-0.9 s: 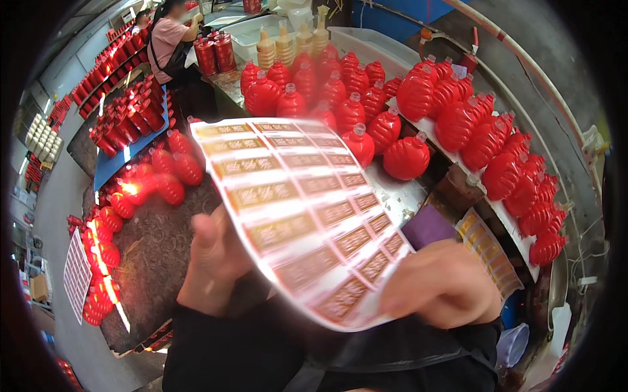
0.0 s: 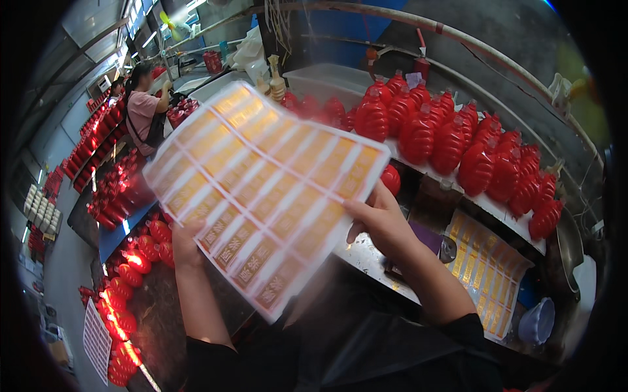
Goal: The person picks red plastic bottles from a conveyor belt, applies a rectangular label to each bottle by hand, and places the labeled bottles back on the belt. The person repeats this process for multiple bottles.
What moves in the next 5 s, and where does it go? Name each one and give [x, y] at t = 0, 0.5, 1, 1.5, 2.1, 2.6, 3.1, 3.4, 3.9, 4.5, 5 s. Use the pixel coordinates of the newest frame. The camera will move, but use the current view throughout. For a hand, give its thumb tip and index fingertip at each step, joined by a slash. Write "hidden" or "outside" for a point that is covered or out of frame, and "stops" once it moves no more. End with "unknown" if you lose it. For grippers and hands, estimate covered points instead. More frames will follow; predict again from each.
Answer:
sheet of gold labels: [263, 191] [276, 159] [298, 69] [339, 81] hidden hidden hidden hidden hidden hidden hidden
red ribbed bottle: [389, 180] [389, 180] [389, 180] [389, 180] [389, 180] [389, 180] [383, 183] [413, 199] [427, 222] stops
brown flat scraper: [446, 250] [446, 250] [446, 250] [446, 250] [446, 250] [444, 252] [459, 248] [460, 266] [444, 265] [445, 304] [443, 337]
left hand: [204, 226]/[206, 193] [225, 193]/[222, 171] [295, 78]/[289, 65] [320, 67]/[320, 76] [339, 82]/[346, 82] [417, 207]/[420, 191] [389, 165]/[387, 157] [425, 171]/[423, 163] [432, 212]/[423, 194] [424, 208]/[417, 197] [428, 222]/[415, 197]
right hand: [347, 202]/[339, 180] [380, 153]/[366, 138] [454, 213]/[448, 195] [478, 234]/[476, 224] [461, 255]/[462, 243] [448, 262]/[457, 252] [463, 239]/[465, 237] [457, 230]/[456, 222] [450, 228]/[451, 219] [443, 302]/[447, 295] [444, 305]/[443, 305]

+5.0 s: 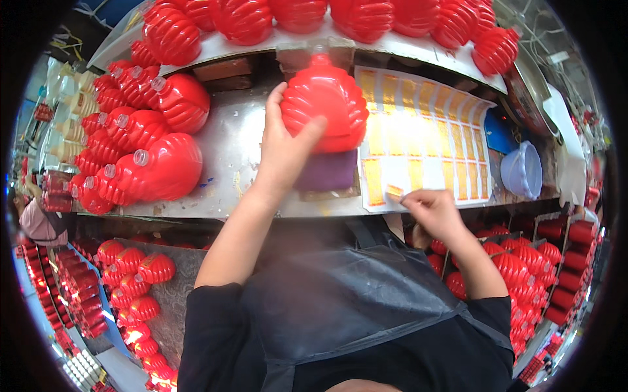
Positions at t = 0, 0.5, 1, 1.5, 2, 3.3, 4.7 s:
brown flat scraper: [420, 235] [409, 209] [393, 176] [371, 136] [380, 163] [378, 163] [374, 135]
gold rectangular label: [394, 188] [326, 86] [327, 100] [330, 104] stops
left hand: [319, 116]/[285, 85] [317, 92]/[292, 66] [331, 100]/[295, 71] [342, 134]/[296, 82] [328, 115]/[334, 79] [328, 106]/[310, 71] [335, 122]/[308, 72]
right hand: [403, 198]/[402, 197] [352, 118]/[339, 106] [346, 143]/[342, 110] [337, 99]/[327, 70] [342, 120]/[348, 73] [334, 117]/[341, 67] [337, 96]/[326, 75]

